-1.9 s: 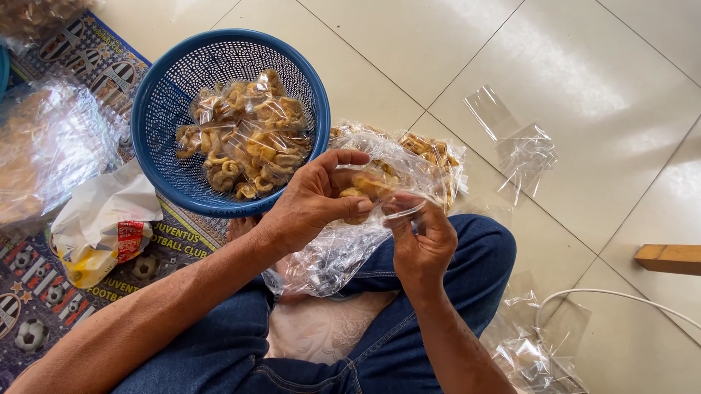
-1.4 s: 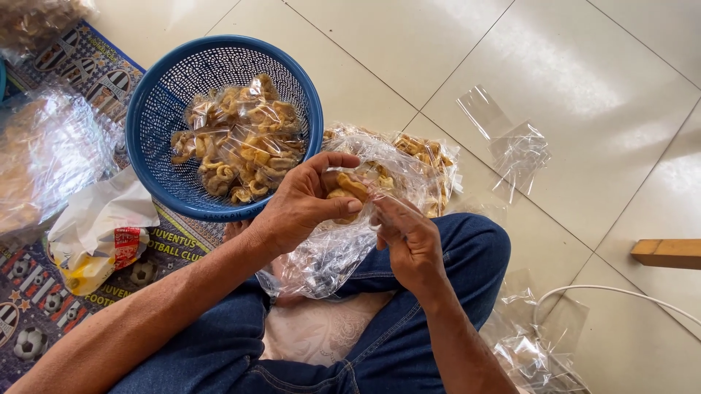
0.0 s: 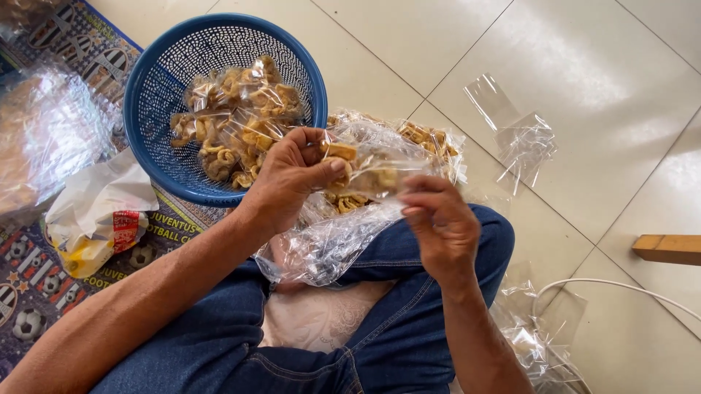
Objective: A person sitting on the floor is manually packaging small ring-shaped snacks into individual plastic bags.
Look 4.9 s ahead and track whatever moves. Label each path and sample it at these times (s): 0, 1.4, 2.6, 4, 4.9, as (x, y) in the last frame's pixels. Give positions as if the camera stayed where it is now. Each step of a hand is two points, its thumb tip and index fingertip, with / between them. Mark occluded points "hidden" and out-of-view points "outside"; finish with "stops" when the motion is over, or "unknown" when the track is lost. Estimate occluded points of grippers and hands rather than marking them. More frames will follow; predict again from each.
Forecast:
small clear plastic snack bag: (370, 171) (345, 156) (362, 179) (371, 194) (367, 187)
short golden snack piece: (341, 151) (316, 139) (331, 154) (345, 167) (352, 163)
large ring-shaped snack: hidden hidden (428, 199) (382, 206) (370, 202)
left hand: (343, 162)/(334, 141) (320, 149)/(308, 125) (331, 171)/(323, 132) (347, 191)/(343, 145) (331, 164)/(334, 140)
right hand: (407, 205)/(403, 196) (334, 186)/(335, 186) (451, 213)/(450, 198) (406, 212)/(408, 208) (385, 223)/(385, 209)

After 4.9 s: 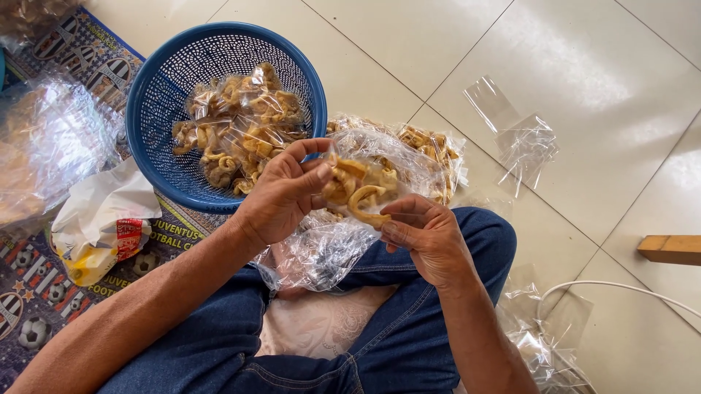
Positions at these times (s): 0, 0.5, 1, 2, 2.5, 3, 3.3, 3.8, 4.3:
small clear plastic snack bag: (366, 190) (364, 190) (360, 185) (350, 176) (351, 178) (356, 181) stops
short golden snack piece: (350, 167) (347, 162) (337, 151) (329, 145) (326, 147) (328, 148) stops
large ring-shaped snack: (369, 206) (364, 200) (357, 192) (350, 185) (349, 187) (351, 188) (352, 189) stops
small curled snack: hidden hidden hidden hidden (393, 194) (429, 215) (416, 220) (391, 196) (375, 189)
left hand: (330, 168)/(333, 145) (342, 186)/(337, 157) (333, 176)/(326, 148) (325, 168)/(319, 142) (323, 171)/(317, 146) (321, 172)/(317, 142) (323, 173)/(319, 144) (329, 176)/(324, 148) (328, 174)/(324, 147)
right hand: (385, 227)/(385, 213) (376, 222)/(388, 217) (458, 189)/(394, 179) (338, 188)/(342, 174) (389, 200)/(394, 192) (438, 231)/(445, 216) (433, 226)/(434, 204) (399, 211)/(412, 210) (383, 204)/(392, 202)

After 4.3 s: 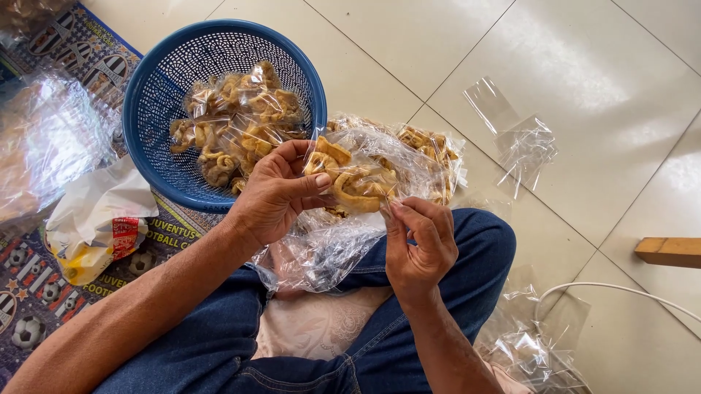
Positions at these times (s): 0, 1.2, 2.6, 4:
short golden snack piece: (333, 151) (332, 149) (316, 143) (329, 149)
large ring-shaped snack: (357, 190) (356, 193) (344, 184) (356, 191)
small curled snack: (376, 190) (357, 187) (343, 178) (352, 185)
left hand: (328, 175)/(324, 147) (327, 172)/(323, 144) (316, 168)/(308, 142) (327, 177)/(317, 146)
right hand: (384, 206)/(392, 203) (365, 177)/(364, 168) (378, 198)/(382, 203) (410, 200)/(422, 196)

